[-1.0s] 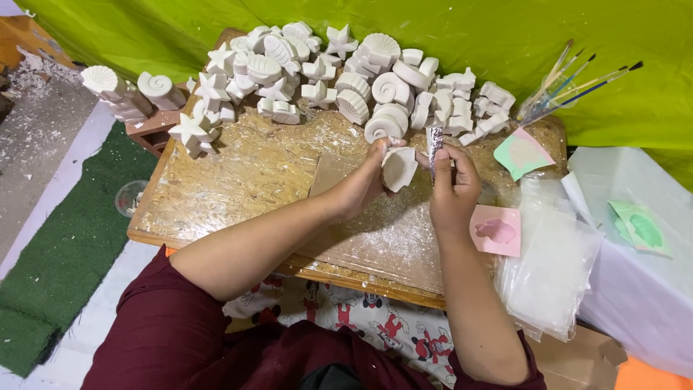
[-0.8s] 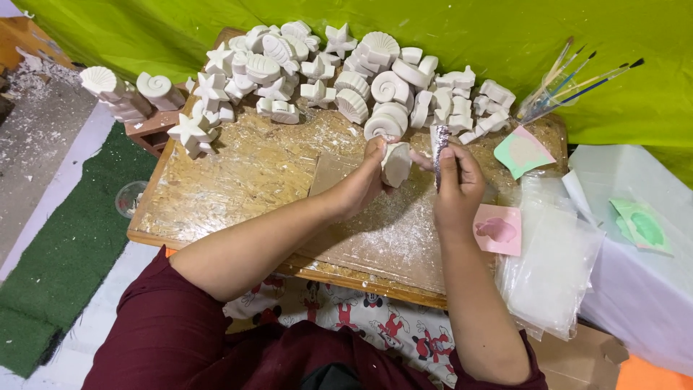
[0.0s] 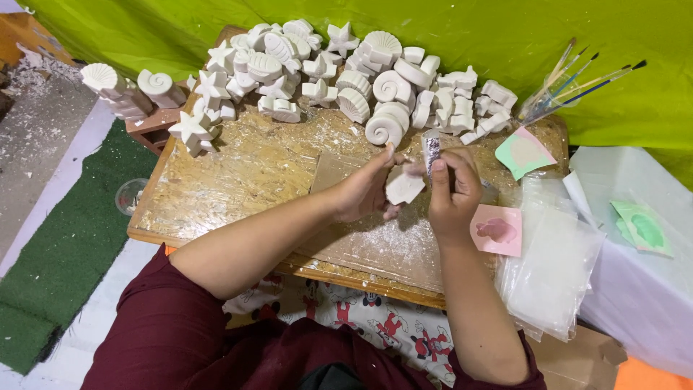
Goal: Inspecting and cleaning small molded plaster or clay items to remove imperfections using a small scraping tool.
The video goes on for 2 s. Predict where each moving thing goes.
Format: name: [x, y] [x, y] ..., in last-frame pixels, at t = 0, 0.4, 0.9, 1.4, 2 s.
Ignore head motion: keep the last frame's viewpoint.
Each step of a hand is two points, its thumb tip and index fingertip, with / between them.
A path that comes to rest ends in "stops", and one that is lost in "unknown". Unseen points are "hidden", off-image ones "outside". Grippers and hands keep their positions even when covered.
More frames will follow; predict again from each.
white plaster shell: [405, 186] [404, 190] [402, 190] [398, 183] [395, 169]
small metal scraping tool: [432, 152] [434, 148] [420, 158] [421, 168] [421, 158]
left hand: [390, 145]/[418, 168] [392, 144]/[420, 170] [382, 144]/[412, 175] [376, 140]/[410, 170] [371, 131]/[407, 150]
right hand: [443, 157]/[435, 157] [440, 159]/[431, 157] [433, 166]/[423, 164] [432, 178]/[427, 175] [431, 169]/[423, 167]

